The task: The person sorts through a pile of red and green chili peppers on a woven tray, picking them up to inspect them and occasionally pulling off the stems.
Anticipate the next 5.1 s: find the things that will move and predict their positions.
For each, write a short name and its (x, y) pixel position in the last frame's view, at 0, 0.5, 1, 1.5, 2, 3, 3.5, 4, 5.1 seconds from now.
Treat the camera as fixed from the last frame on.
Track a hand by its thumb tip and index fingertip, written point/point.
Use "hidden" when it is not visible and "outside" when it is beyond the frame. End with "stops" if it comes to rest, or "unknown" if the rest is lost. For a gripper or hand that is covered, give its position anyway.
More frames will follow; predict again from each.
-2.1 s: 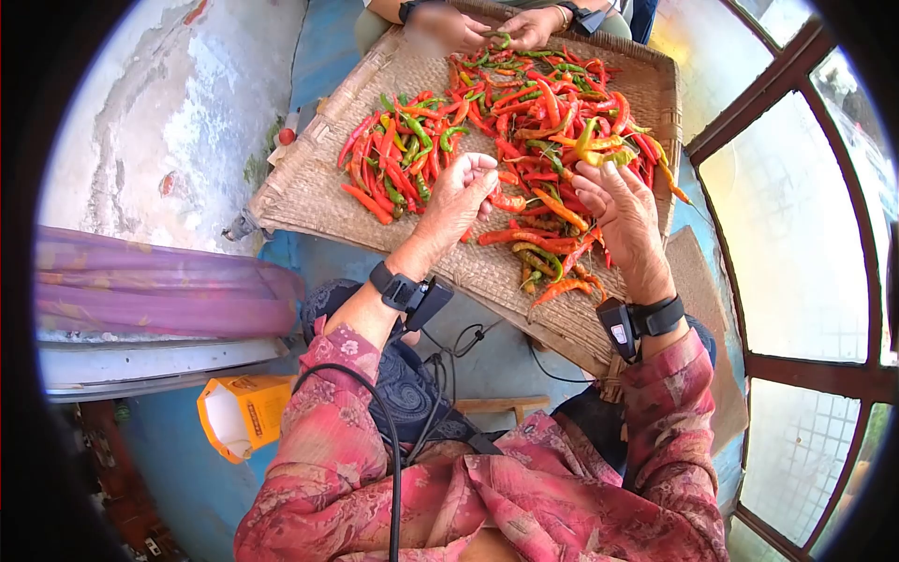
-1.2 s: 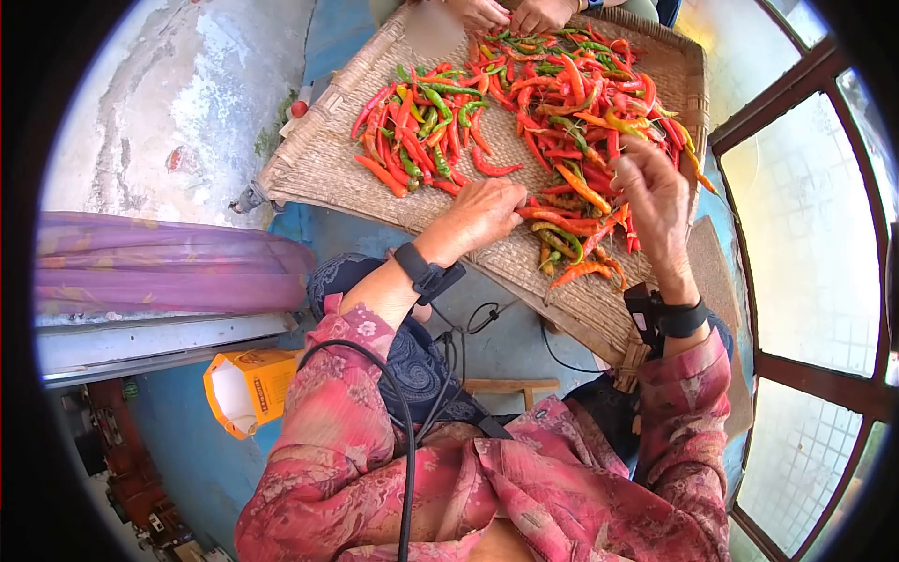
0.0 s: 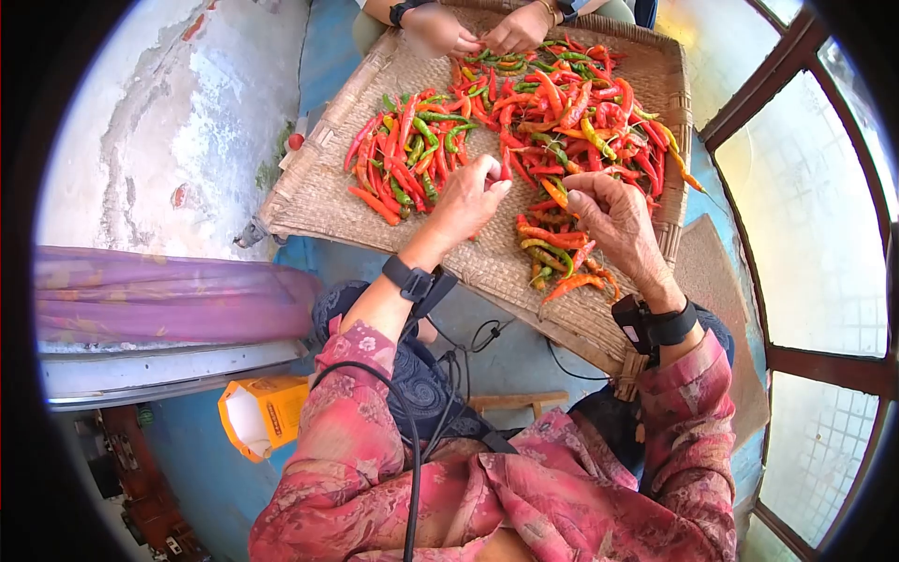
short red chili pepper: (503, 169) (524, 221) hidden hidden hidden hidden hidden hidden hidden
long red chili pepper: (461, 226) (461, 226) (477, 234) (528, 216) (609, 117) (584, 129) stops
slim red chili pepper: hidden hidden hidden hidden hidden hidden (508, 203) (561, 208) hidden
small green chili pepper: hidden hidden hidden hidden hidden (489, 206) (489, 206) (489, 206) (511, 218)
left hand: (503, 185)/(492, 179) (482, 174)/(479, 174) (467, 226)/(476, 220) (524, 226)/(518, 212) (465, 155)/(471, 152) (445, 152)/(434, 128) (509, 236)/(515, 227) (529, 275)/(550, 261) (495, 180)/(491, 192)
right hand: (570, 204)/(569, 185) (529, 244)/(535, 251) (553, 209)/(547, 202) (534, 225)/(545, 216) (642, 143)/(648, 132) (542, 222)/(536, 218) (534, 220)/(532, 232) (565, 186)/(558, 189) (530, 240)/(540, 237)

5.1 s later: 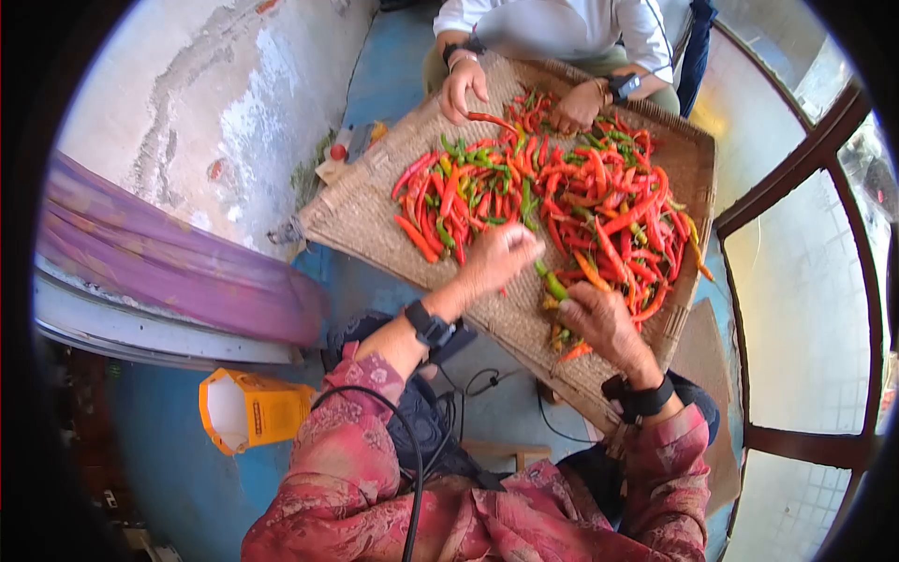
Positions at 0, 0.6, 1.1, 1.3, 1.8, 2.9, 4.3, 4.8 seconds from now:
curved red chili pepper: hidden hidden (563, 256) (538, 295) (650, 207) hidden hidden hidden
left hand: (540, 244)/(532, 253) (516, 245)/(514, 233) (559, 273)/(550, 251) (540, 246)/(529, 229) (499, 246)/(503, 239) (541, 298)/(522, 290) (531, 217)/(525, 200) (518, 249)/(520, 241)
right hand: (563, 305)/(571, 304) (595, 282)/(594, 270) (550, 300)/(553, 305) (548, 330)/(549, 323) (640, 248)/(655, 220) (618, 244)/(628, 219) (592, 268)/(582, 265) (576, 283)/(569, 286)

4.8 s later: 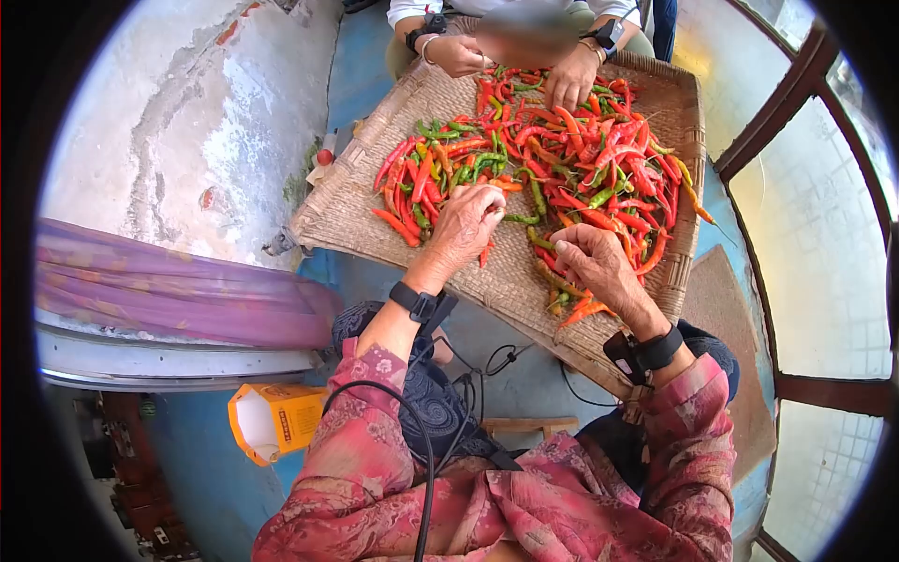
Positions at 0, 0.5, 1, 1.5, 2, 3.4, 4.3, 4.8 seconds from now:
left hand: (499, 218)/(500, 209) (550, 269)/(557, 251) (545, 237)/(542, 243) (516, 222)/(515, 217) (538, 242)/(542, 231) (473, 242)/(481, 238) (548, 283)/(561, 266) (551, 242)/(552, 237)
right hand: (560, 243)/(555, 247) (565, 234)/(545, 256) (542, 252)/(541, 271) (591, 201)/(567, 204) (551, 254)/(549, 228) (594, 202)/(572, 206) (565, 233)/(558, 248) (541, 259)/(544, 273)

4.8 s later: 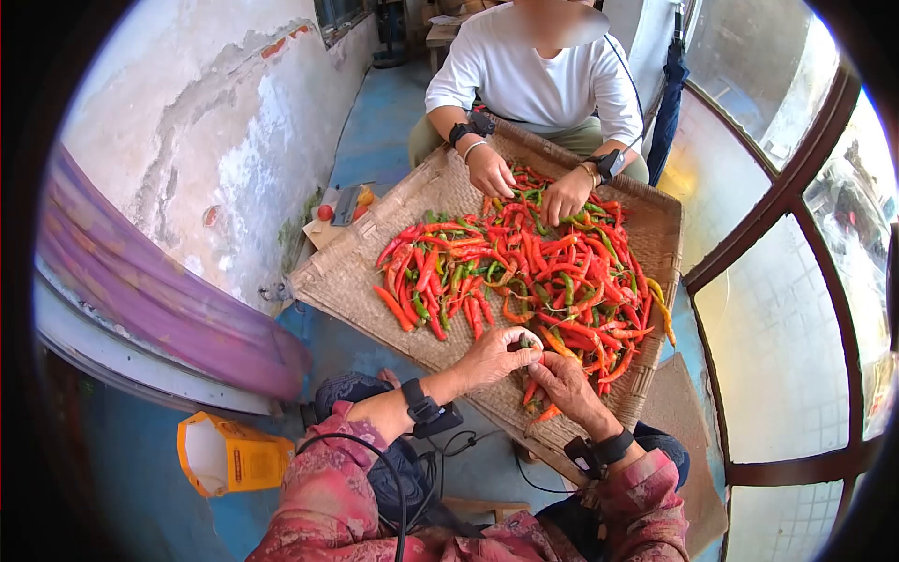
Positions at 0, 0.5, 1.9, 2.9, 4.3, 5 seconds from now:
left hand: (540, 350)/(539, 345) (542, 350)/(543, 345) (505, 291)/(505, 288) (497, 344)/(499, 330) (521, 378)/(520, 365) (438, 287)/(435, 276)
right hand: (530, 364)/(528, 375) (579, 335)/(601, 301) (551, 357)/(553, 337) (539, 371)/(534, 349) (526, 383)/(528, 354) (553, 365)/(557, 360)

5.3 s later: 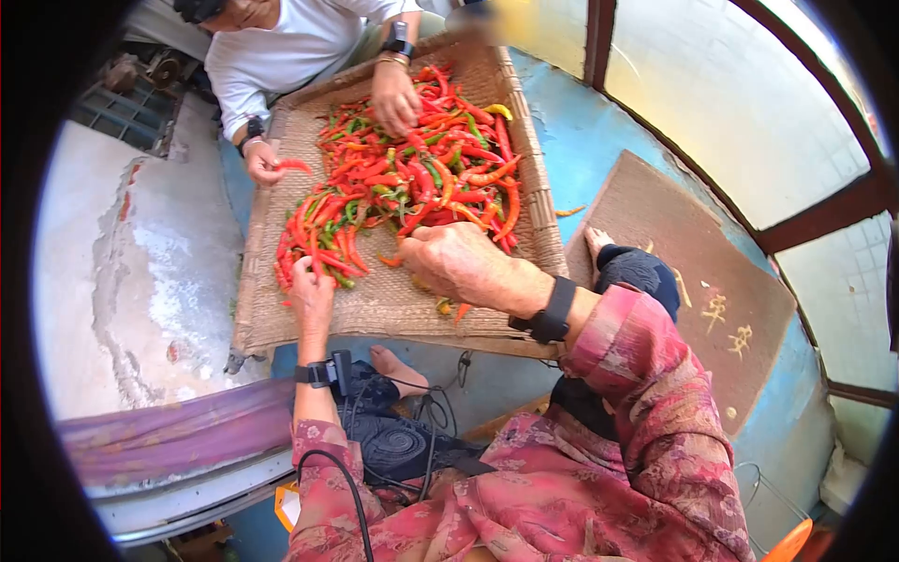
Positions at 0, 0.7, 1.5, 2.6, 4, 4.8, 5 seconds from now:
long red chili pepper: hidden hidden hidden hidden hidden (385, 272) (363, 191)
left hand: (322, 274)/(313, 261) (397, 259)/(398, 249) (381, 239)/(393, 252) (386, 256)/(391, 263) (359, 242)/(374, 240) (332, 242)/(338, 241) (343, 266)/(338, 260)
right hand: (419, 267)/(426, 263) (387, 265)/(389, 251) (431, 295)/(442, 287) (410, 293)/(420, 284) (395, 272)/(410, 266) (408, 287)/(424, 282) (389, 204)/(394, 230)

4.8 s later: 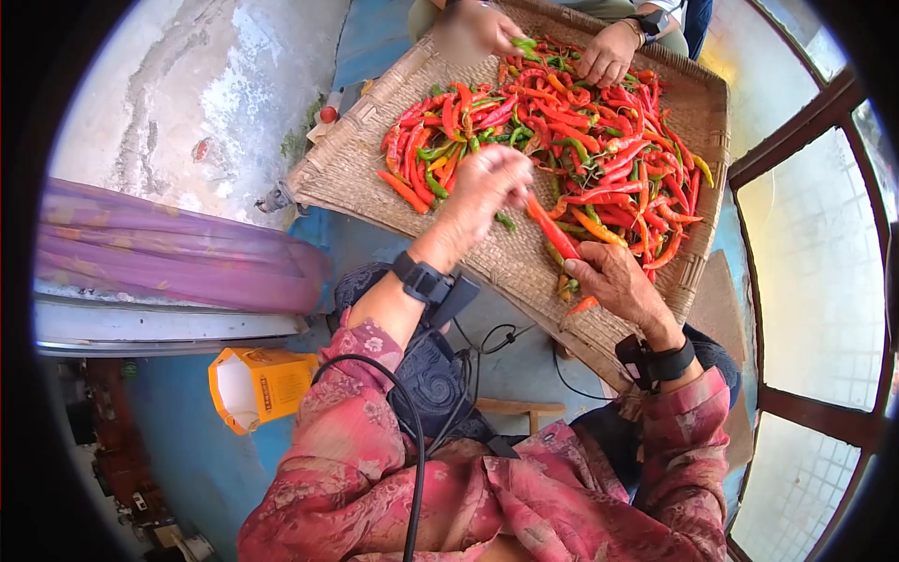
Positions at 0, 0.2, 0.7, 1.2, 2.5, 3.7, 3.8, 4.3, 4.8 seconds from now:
long red chili pepper: (552, 229) (620, 155) hidden hidden hidden hidden hidden hidden hidden
bright green chili pepper: (504, 221) (504, 221) (551, 226) (633, 147) hidden hidden hidden hidden hidden
long orange chili pepper: hidden hidden hidden hidden hidden (551, 235) (592, 194) (614, 176) (614, 176)
long olive-green chili pepper: hidden hidden hidden hidden hidden hidden hidden (524, 238) (552, 212)
left hand: (527, 162)/(526, 165) (498, 187)/(494, 177) (559, 236)/(558, 229) (501, 177)/(494, 161) (549, 236)/(549, 241) (505, 176)/(497, 159) (483, 160)/(474, 143) (517, 208)/(517, 188) (497, 149)/(494, 141)
right hand: (571, 262)/(581, 265) (642, 190)/(617, 209) (553, 258)/(549, 255) (638, 188)/(609, 193) (564, 265)/(567, 237) (555, 272)/(565, 275) (602, 216)/(583, 224) (566, 263)/(564, 254) (570, 248)/(577, 263)

